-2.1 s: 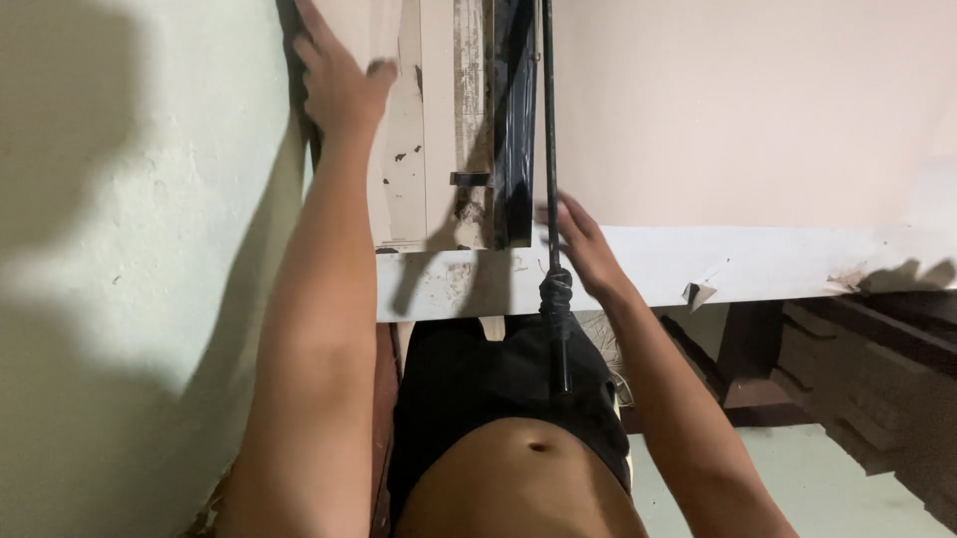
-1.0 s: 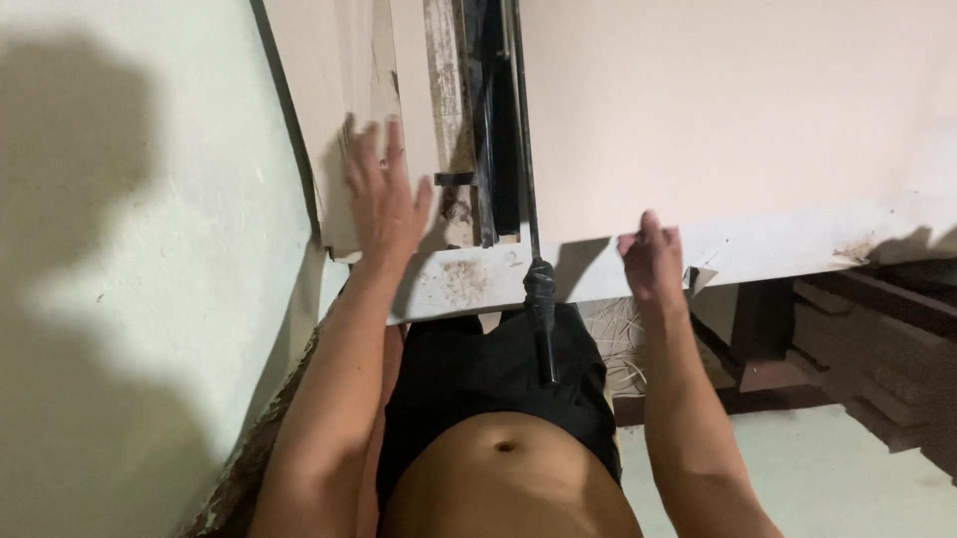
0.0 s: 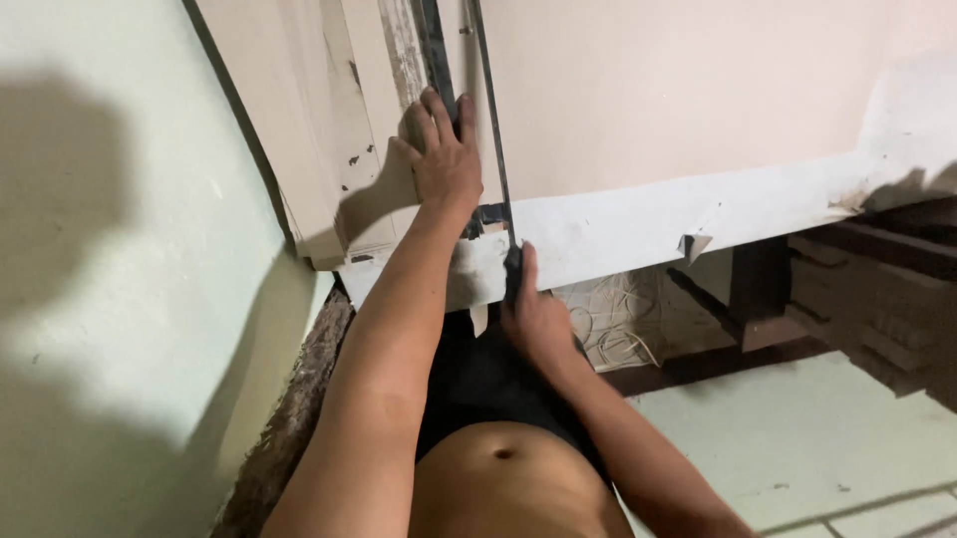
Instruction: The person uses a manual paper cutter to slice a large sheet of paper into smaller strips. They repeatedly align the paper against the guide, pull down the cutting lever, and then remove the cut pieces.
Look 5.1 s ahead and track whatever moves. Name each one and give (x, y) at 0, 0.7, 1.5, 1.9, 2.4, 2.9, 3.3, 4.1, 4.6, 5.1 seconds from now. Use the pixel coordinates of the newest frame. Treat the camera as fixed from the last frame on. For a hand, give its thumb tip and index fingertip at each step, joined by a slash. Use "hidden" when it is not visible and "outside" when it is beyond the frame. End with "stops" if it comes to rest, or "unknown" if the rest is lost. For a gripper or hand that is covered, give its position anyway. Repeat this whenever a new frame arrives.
large beige paper sheet: (676, 78) (676, 78) (667, 78) (656, 76) (657, 75) (657, 75) (667, 71) (696, 65) (716, 61) (664, 84)
beige paper strip: hidden (421, 101) (365, 106) (365, 106) (365, 106) (365, 106) hidden hidden hidden hidden
beige paper strip: hidden hidden hidden hidden hidden (471, 95) (374, 106) stops
left hand: (459, 177)/(458, 93) (453, 228)/(454, 232) (459, 153)/(456, 105) (483, 175)/(459, 82) (458, 166)/(453, 81) (455, 130)/(460, 114) (412, 228)/(415, 226) (443, 240)/(433, 217) (446, 258)/(433, 236) (459, 214)/(449, 195)
right hand: (501, 297)/(530, 242) (610, 214)/(626, 207) (608, 203)/(601, 215) (604, 176)/(589, 191) (497, 292)/(526, 239) (517, 321)/(554, 244) (656, 168)/(672, 190) unknown

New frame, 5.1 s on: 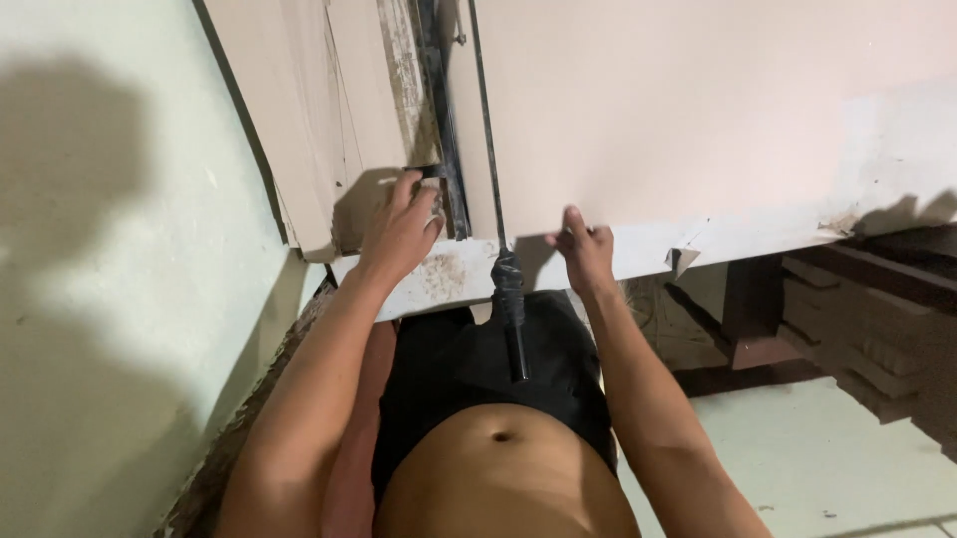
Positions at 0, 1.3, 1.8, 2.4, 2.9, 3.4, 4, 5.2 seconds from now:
large beige paper sheet: (650, 102) (633, 101) (640, 100) (617, 100) (617, 100) (632, 100) (603, 92) (621, 95)
beige paper strip: hidden (466, 95) (364, 98) hidden hidden hidden hidden hidden
beige paper strip: hidden hidden hidden hidden (462, 93) (363, 95) (356, 109) hidden
left hand: (443, 216)/(436, 198) (431, 159)/(481, 103) (402, 212)/(403, 203) (459, 176)/(448, 92) (457, 185)/(466, 95) (405, 207)/(412, 206) (439, 176)/(451, 81) (439, 232)/(429, 241)
right hand: (571, 215)/(570, 225) (482, 317)/(535, 249) (615, 208)/(618, 222) (560, 210)/(553, 209) (481, 304)/(521, 248) (605, 194)/(607, 206) (544, 195)/(541, 218) (611, 177)/(618, 193)

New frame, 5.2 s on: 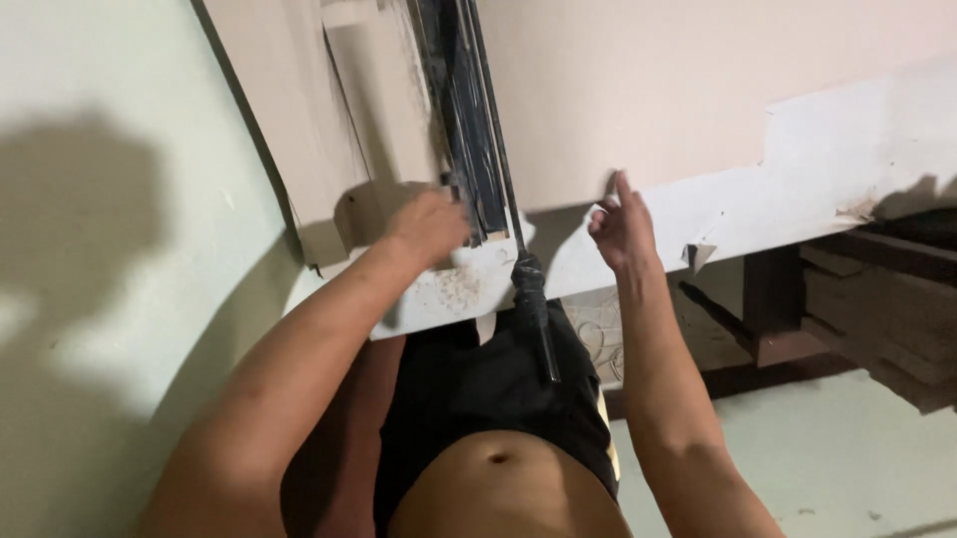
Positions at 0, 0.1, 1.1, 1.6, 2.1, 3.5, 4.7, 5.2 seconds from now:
large beige paper sheet: (628, 90) (628, 96) (608, 85) (608, 85) (603, 101) (591, 86) (577, 89) (579, 96)
beige paper strip: (401, 112) (353, 110) (350, 99) (350, 99) hidden hidden hidden hidden
beige paper strip: hidden hidden (476, 99) (418, 99) (376, 89) hidden hidden hidden
beige paper strip: hidden hidden hidden hidden hidden (475, 105) (355, 90) (355, 90)
left hand: (453, 236)/(444, 246) (405, 223)/(421, 216) (468, 179)/(460, 98) (456, 227)/(459, 237) (419, 155)/(397, 112) (491, 166)/(496, 169) (486, 180)/(474, 108) (470, 187)/(465, 100)
right hand: (623, 172)/(630, 189) (623, 191)/(625, 201) (508, 288)/(527, 238) (598, 184)/(621, 192) (597, 219)/(597, 234) (549, 265)/(547, 226) (573, 196)/(571, 203) (497, 304)/(530, 242)

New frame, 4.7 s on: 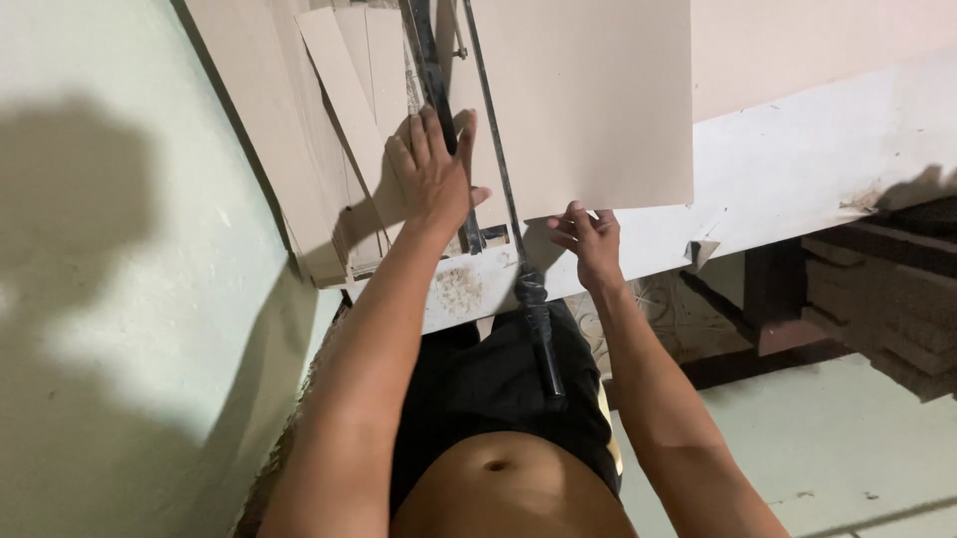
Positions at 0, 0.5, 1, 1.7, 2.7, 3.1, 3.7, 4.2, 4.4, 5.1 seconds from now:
large beige paper sheet: (576, 93) (578, 101) (578, 101) (557, 96) (569, 94) (569, 94) (587, 121) (537, 103) (547, 112) (546, 93)
beige paper strip: hidden hidden (475, 115) (339, 121) (339, 121) (339, 121) (337, 112) hidden hidden hidden
beige paper strip: hidden hidden hidden hidden (468, 93) (467, 119) hidden hidden hidden hidden
left hand: (485, 190)/(471, 117) (469, 195)/(461, 106) (466, 201)/(502, 173) (482, 187)/(472, 124) (476, 194)/(463, 111) (505, 227)/(496, 237) (423, 170)/(372, 131) (453, 156)/(441, 102) (486, 190)/(464, 100) (479, 185)/(463, 100)
right hand: (574, 201)/(572, 207) (499, 316)/(532, 252) (549, 290)/(558, 252) (567, 197)/(562, 208) (520, 300)/(532, 248) (575, 298)/(580, 255) (667, 194)/(683, 156) (619, 171)/(628, 131) (619, 173)/(630, 131) (513, 287)/(534, 247)

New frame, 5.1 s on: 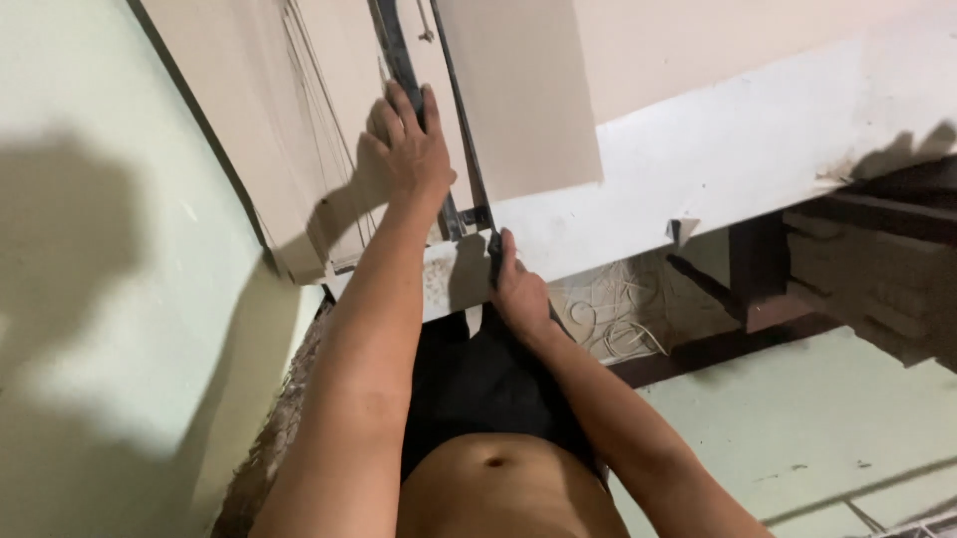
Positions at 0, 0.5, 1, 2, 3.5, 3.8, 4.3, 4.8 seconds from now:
large beige paper sheet: (508, 87) (508, 87) (514, 88) (489, 87) stops
beige paper strip: hidden (440, 91) (401, 108) (353, 96) hidden hidden hidden hidden
left hand: (449, 181)/(427, 97) (450, 187)/(426, 104) (450, 232)/(448, 241) (453, 194)/(432, 113) (462, 194)/(433, 104) (457, 193)/(427, 99) (457, 193)/(433, 106) (479, 213)/(474, 206)
right hand: (492, 283)/(510, 241) (498, 285)/(509, 237) (570, 185)/(612, 138) (478, 319)/(526, 245) (537, 188)/(536, 153) (500, 274)/(532, 210) (501, 278)/(510, 235) (521, 259)/(521, 233)

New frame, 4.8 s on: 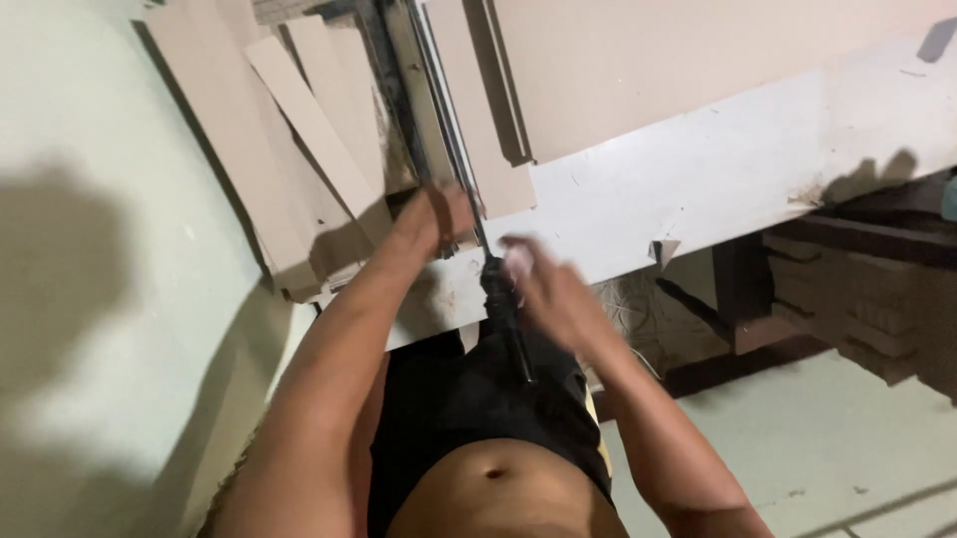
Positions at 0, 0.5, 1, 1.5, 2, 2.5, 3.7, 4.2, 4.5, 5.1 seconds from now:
large beige paper sheet: (476, 102) (471, 106) (441, 115) (447, 102) (447, 102) (455, 84) (428, 109) (423, 102) (423, 102) (326, 135)
beige paper strip: (426, 112) (336, 103) hidden hidden hidden hidden hidden hidden hidden hidden
beige paper strip: hidden hidden hidden hidden (428, 95) (413, 132) hidden hidden hidden hidden
left hand: (466, 221)/(461, 215) (396, 224)/(383, 191) (381, 170)/(346, 120) (458, 184)/(414, 108) (441, 190)/(419, 113) (439, 247)/(442, 252) (445, 194)/(423, 126) (438, 197)/(421, 120) (442, 184)/(429, 121) (396, 242)/(402, 241)
right hand: (501, 260)/(503, 237) (498, 187)/(516, 182) (488, 209)/(495, 177) (503, 186)/(503, 162) (480, 284)/(494, 243) (488, 185)/(506, 177) (472, 189)/(461, 182) (481, 289)/(492, 247) (472, 305)/(498, 250) (455, 148)/(448, 149)

